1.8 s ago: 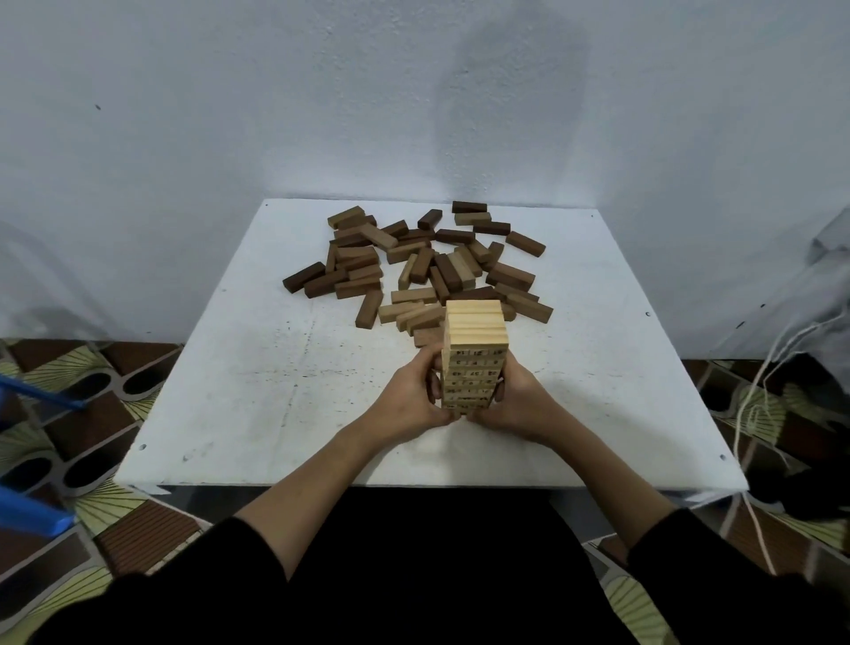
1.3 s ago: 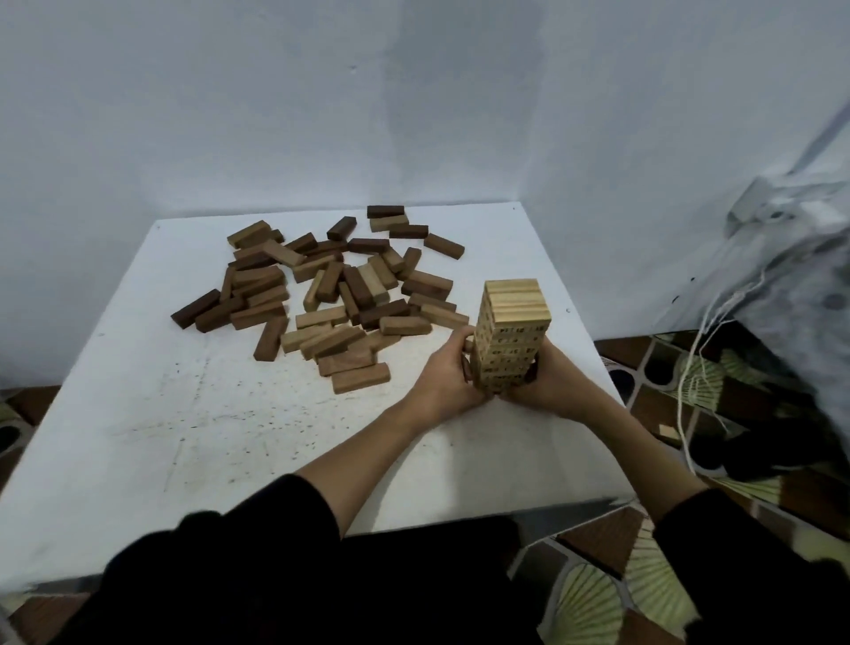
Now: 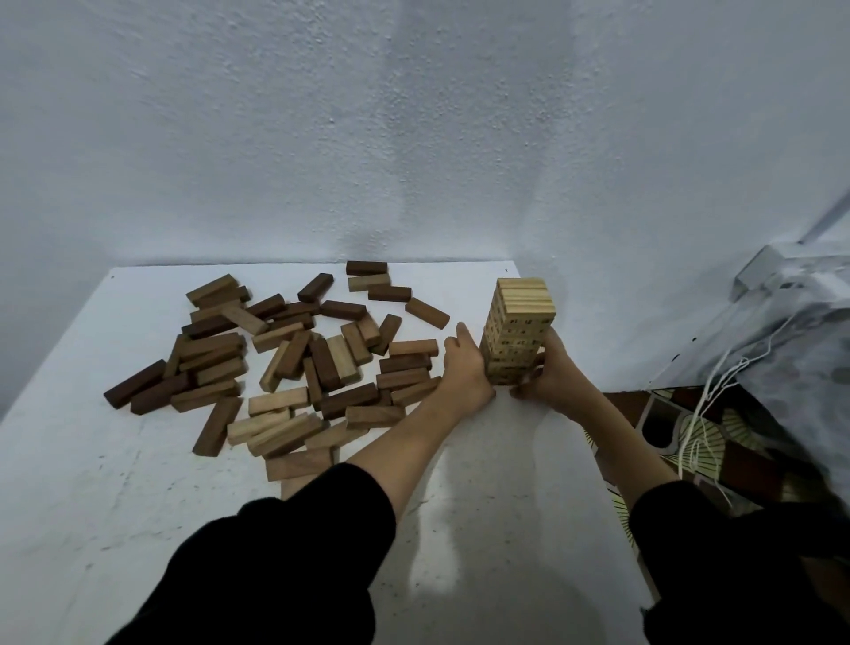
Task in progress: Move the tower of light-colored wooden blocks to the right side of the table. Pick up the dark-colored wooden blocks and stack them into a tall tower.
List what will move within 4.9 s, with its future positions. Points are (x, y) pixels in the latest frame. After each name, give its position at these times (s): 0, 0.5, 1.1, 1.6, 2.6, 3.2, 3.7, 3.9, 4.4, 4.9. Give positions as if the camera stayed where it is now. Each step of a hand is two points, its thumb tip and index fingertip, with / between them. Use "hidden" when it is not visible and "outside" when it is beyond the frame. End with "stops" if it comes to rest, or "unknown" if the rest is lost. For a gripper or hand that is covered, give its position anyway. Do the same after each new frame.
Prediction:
dark brown wooden block: (299, 464) (299, 464) (275, 477) (272, 512) (279, 518) (257, 554) (254, 560) (250, 569) stops
brown wooden block: (296, 487) (296, 487) (277, 498) (307, 527) (292, 523) (276, 561) (275, 564) (268, 575) stops
brown wooden block: (335, 435) (335, 435) (360, 450) (383, 464) (320, 522) (304, 554) (301, 559) (286, 581) stops
brown wooden block: (216, 426) (216, 426) (216, 426) (216, 426) (216, 426) (216, 426) (216, 426) (216, 426) (220, 420) (150, 461)
tan wooden block: (290, 435) (290, 435) (290, 435) (290, 435) (290, 435) (290, 435) (290, 435) (290, 435) (283, 442) (197, 466)
tan wooden block: (271, 431) (271, 431) (271, 431) (271, 431) (271, 431) (271, 431) (271, 431) (271, 431) (262, 436) (229, 437)
left hand: (491, 389)/(458, 322) (407, 413)/(407, 381) (257, 496)/(261, 486) (296, 574)/(302, 465) (296, 563)/(301, 497) (280, 608)/(274, 505) (284, 621)/(268, 481) (234, 635)/(221, 487) (225, 464)/(226, 426) (133, 502)/(136, 493)
right hand: (512, 389)/(520, 322) (456, 460)/(466, 436) (313, 495)/(307, 458) (339, 493)/(323, 481) (323, 546)/(310, 478) (278, 596)/(285, 493) (270, 613)/(281, 489) (268, 605)/(304, 456) (289, 452)/(277, 424) (200, 467)/(208, 451)

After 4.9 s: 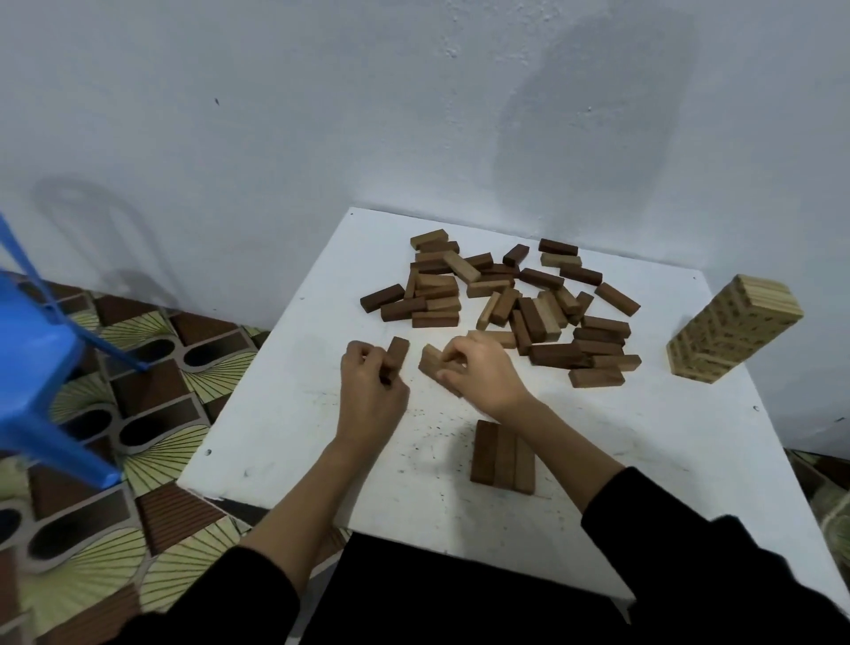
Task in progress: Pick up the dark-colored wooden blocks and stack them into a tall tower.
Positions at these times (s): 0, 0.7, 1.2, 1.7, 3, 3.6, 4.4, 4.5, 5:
tan wooden block: (436, 368) (418, 365) (420, 359) (407, 362) (403, 368) stops
tan wooden block: (459, 354) (425, 343) (439, 350) hidden (409, 384) (404, 384) stops
left hand: (383, 382)/(390, 376) (394, 378)/(408, 349) (390, 376)/(390, 343) (388, 376)/(390, 361) (403, 399)/(381, 317) stops
right hand: (439, 370)/(444, 360) (411, 355)/(426, 363) (447, 348)/(447, 337) (400, 355)/(414, 358) (422, 394)/(430, 349) (423, 394)/(425, 352) (413, 398)/(417, 326) stops

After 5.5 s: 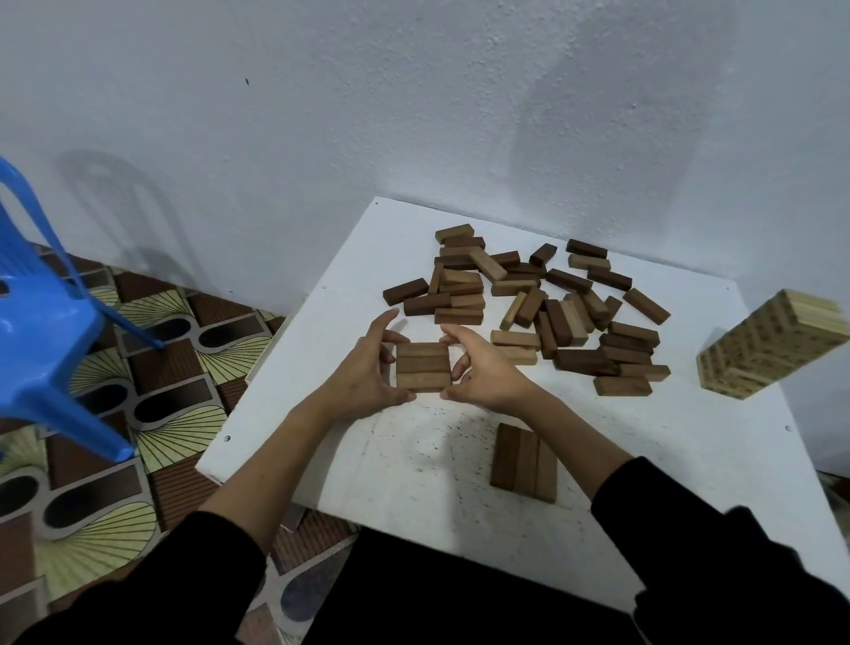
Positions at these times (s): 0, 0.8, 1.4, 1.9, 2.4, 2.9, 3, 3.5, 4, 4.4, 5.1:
brown wooden block: (422, 348) (527, 430) (528, 427) (528, 415) stops
tan wooden block: (422, 363) (524, 448) (525, 447) (526, 432) stops
tan wooden block: (424, 380) (523, 472) (523, 468) (524, 454) stops
left hand: (416, 396)/(400, 311) (514, 490)/(517, 383) (531, 495)/(535, 382) (538, 484)/(531, 374) (537, 486)/(504, 382) (538, 485)/(503, 383) (537, 485)/(503, 382) (537, 486)/(499, 383) stops
right hand: (439, 394)/(438, 323) (538, 489)/(546, 404) (516, 487)/(533, 391) (519, 475)/(543, 381) (528, 484)/(570, 407) (528, 478)/(570, 408) (529, 478)/(570, 408) (535, 484)/(566, 409) (533, 478)/(569, 410) stops

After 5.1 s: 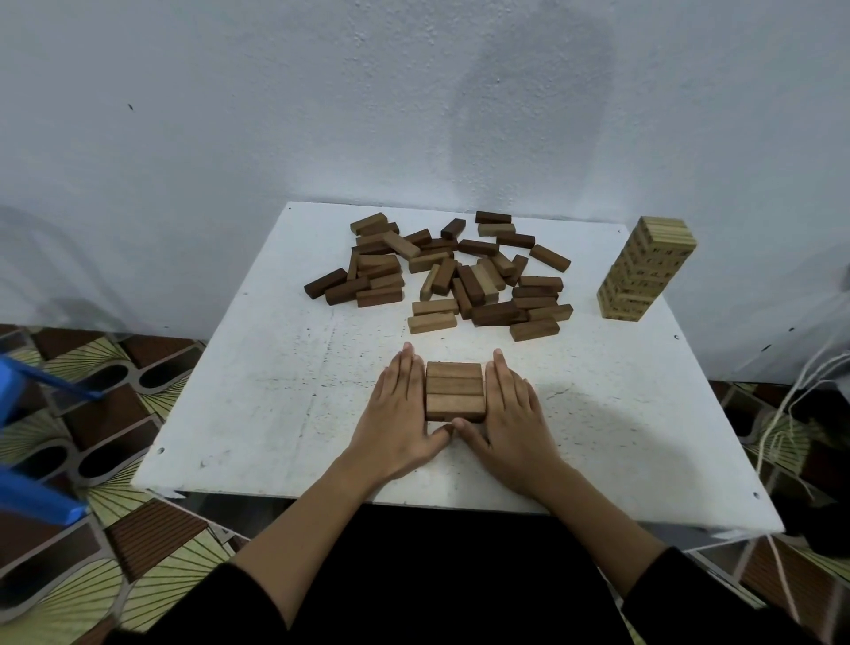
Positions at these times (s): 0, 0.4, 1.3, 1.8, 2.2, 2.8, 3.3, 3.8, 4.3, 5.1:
brown wooden block: (379, 297) (379, 297) (388, 294) (370, 312) (363, 325) (362, 329) (365, 322) (428, 355) (436, 379) (437, 382)
tan wooden block: (432, 322) (432, 322) (426, 323) (402, 322) (381, 327) (379, 329) (382, 323) (446, 355) (455, 380) (456, 382)
tan wooden block: (434, 307) (434, 307) (425, 308) (415, 311) (397, 323) (396, 326) (400, 320) (466, 354) (475, 379) (476, 383)
left hand: (461, 424)/(417, 348) (459, 423)/(421, 348) (372, 305)/(383, 293) (368, 312)/(373, 309) (373, 335)/(358, 300) (381, 355)/(369, 290) (386, 350)/(368, 278) (449, 382)/(438, 294) (462, 412)/(446, 321) (462, 413)/(446, 325)
right hand: (453, 417)/(486, 357) (451, 415)/(485, 358) (439, 321)/(433, 302) (395, 328)/(420, 304) (409, 310)/(404, 298) (385, 352)/(377, 296) (388, 348)/(376, 289) (443, 384)/(446, 302) (454, 418)/(459, 329) (455, 416)/(456, 328)

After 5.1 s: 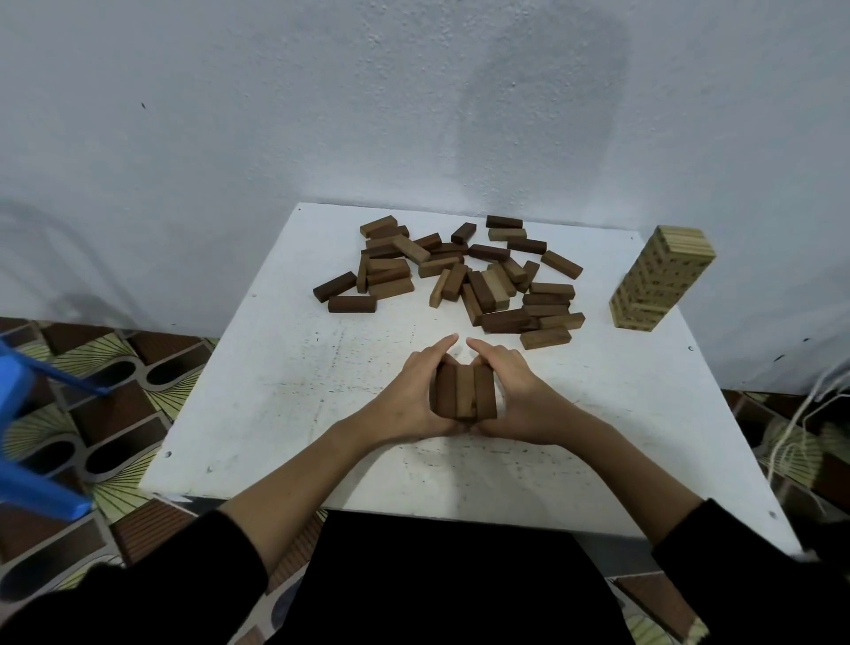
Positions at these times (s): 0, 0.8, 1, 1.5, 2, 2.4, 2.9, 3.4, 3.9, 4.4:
very dark wooden block: (335, 286) (335, 286) (335, 286) (335, 286) (335, 286) (335, 286) (344, 282) (347, 295) (358, 306) (366, 316)
dark brown wooden block: (352, 305) (352, 305) (352, 305) (352, 305) (352, 305) (352, 305) (359, 307) (358, 297) (369, 305) (375, 311)
brown wooden block: (390, 289) (390, 289) (390, 289) (390, 289) (390, 289) (390, 289) (390, 289) (390, 288) (389, 309) (381, 298)
left hand: (472, 423)/(457, 332) (466, 432)/(434, 345) (467, 432)/(435, 347) (467, 431)/(430, 347) (467, 431)/(428, 351) (459, 442)/(423, 351) (351, 320)/(346, 279) (348, 301)/(341, 290) (377, 307)/(354, 304) (352, 322)/(354, 300)
right hand: (465, 426)/(467, 336) (443, 423)/(489, 351) (446, 424)/(492, 351) (452, 432)/(490, 360) (456, 432)/(491, 362) (468, 415)/(498, 354) (410, 302)/(400, 293) (409, 291)/(402, 292) (386, 313)/(390, 301) (354, 332)/(380, 278)

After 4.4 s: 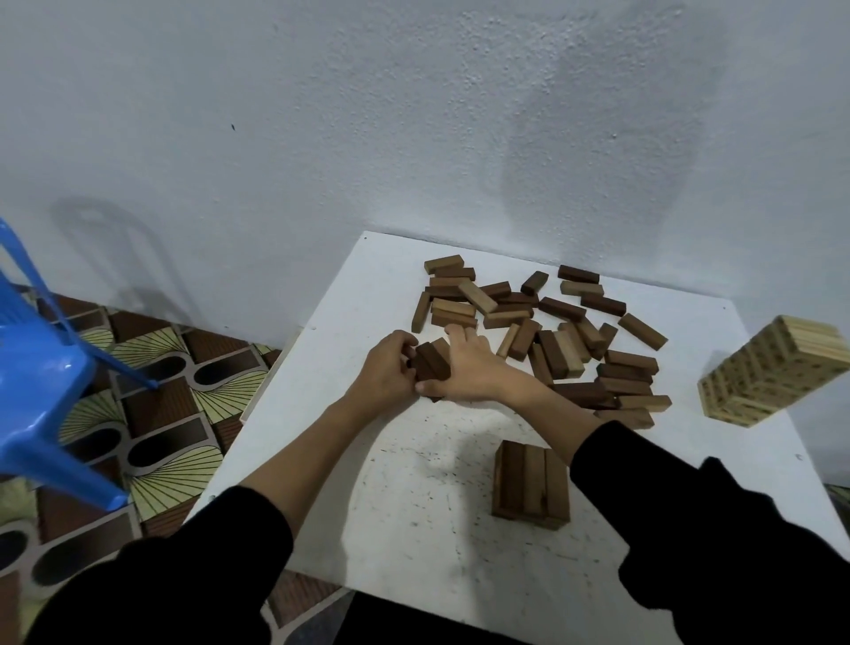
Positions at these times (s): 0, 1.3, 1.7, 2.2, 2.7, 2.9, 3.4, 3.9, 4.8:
very dark wooden block: (425, 366) (427, 396) (427, 397) (428, 397) (429, 398) (429, 397) (472, 405) (545, 496) (552, 502)
dark brown wooden block: (434, 359) (427, 380) (427, 380) (428, 380) (427, 380) (428, 381) (471, 384) (545, 471) (550, 475)
brown wooden block: (444, 350) (427, 366) (428, 365) (428, 365) (428, 365) (428, 366) (471, 364) (541, 443) (542, 446)
left hand: (410, 372)/(414, 348) (426, 410)/(411, 344) (426, 409)/(409, 341) (422, 413)/(408, 339) (422, 408)/(407, 341) (420, 412)/(406, 340) (460, 413)/(438, 323) (518, 499)/(515, 396) (538, 524)/(527, 405)
right hand: (413, 386)/(444, 327) (438, 411)/(443, 338) (440, 410)/(443, 340) (442, 411)/(444, 339) (446, 409)/(444, 339) (445, 409)/(444, 336) (489, 411)/(488, 329) (548, 502)/(558, 406) (531, 522)/(548, 403)

